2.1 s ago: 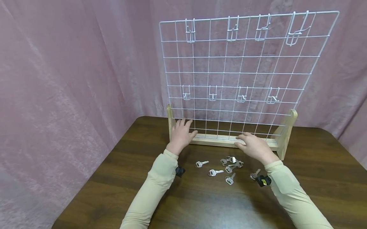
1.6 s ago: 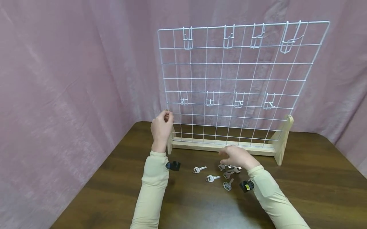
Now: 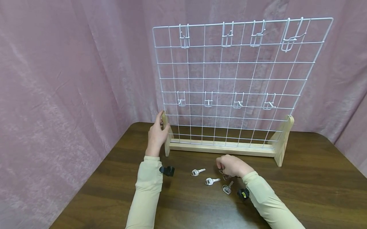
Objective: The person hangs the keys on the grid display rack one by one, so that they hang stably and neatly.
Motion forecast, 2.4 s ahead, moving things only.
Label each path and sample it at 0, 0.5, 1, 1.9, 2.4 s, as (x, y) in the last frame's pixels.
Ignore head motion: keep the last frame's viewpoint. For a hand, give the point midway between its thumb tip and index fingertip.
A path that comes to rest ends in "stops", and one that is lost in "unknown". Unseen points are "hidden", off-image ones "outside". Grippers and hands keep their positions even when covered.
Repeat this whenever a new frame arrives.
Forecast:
silver key with ring: (222, 172) (225, 167) (225, 159) (224, 157) (226, 140)
right hand: (222, 169) (225, 164) (225, 156) (224, 153) (226, 135)

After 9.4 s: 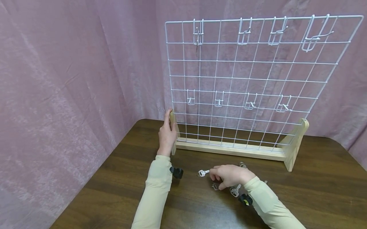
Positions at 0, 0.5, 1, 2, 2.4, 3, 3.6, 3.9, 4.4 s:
silver key with ring: (216, 186) (218, 186) (221, 185) (227, 163) (229, 159) (231, 159) (231, 159) (232, 158) (237, 134)
right hand: (215, 184) (211, 186) (218, 181) (225, 158) (227, 153) (228, 152) (227, 153) (227, 151) (235, 123)

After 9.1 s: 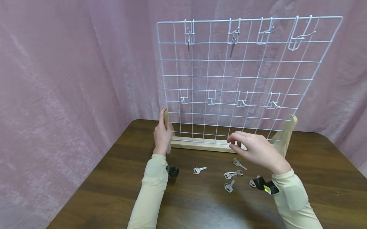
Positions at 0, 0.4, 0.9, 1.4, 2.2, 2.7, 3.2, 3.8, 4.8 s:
silver key with ring: (239, 164) (239, 164) (239, 164) (239, 164) (242, 163) (238, 156) stops
right hand: (227, 144) (227, 147) (229, 152) (231, 155) (236, 156) (235, 152) stops

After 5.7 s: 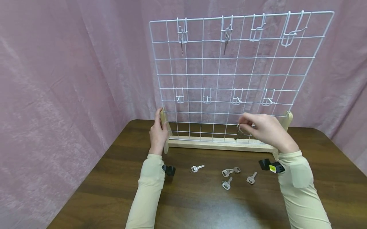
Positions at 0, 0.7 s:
silver key with ring: (239, 134) (262, 79)
right hand: (237, 125) (262, 66)

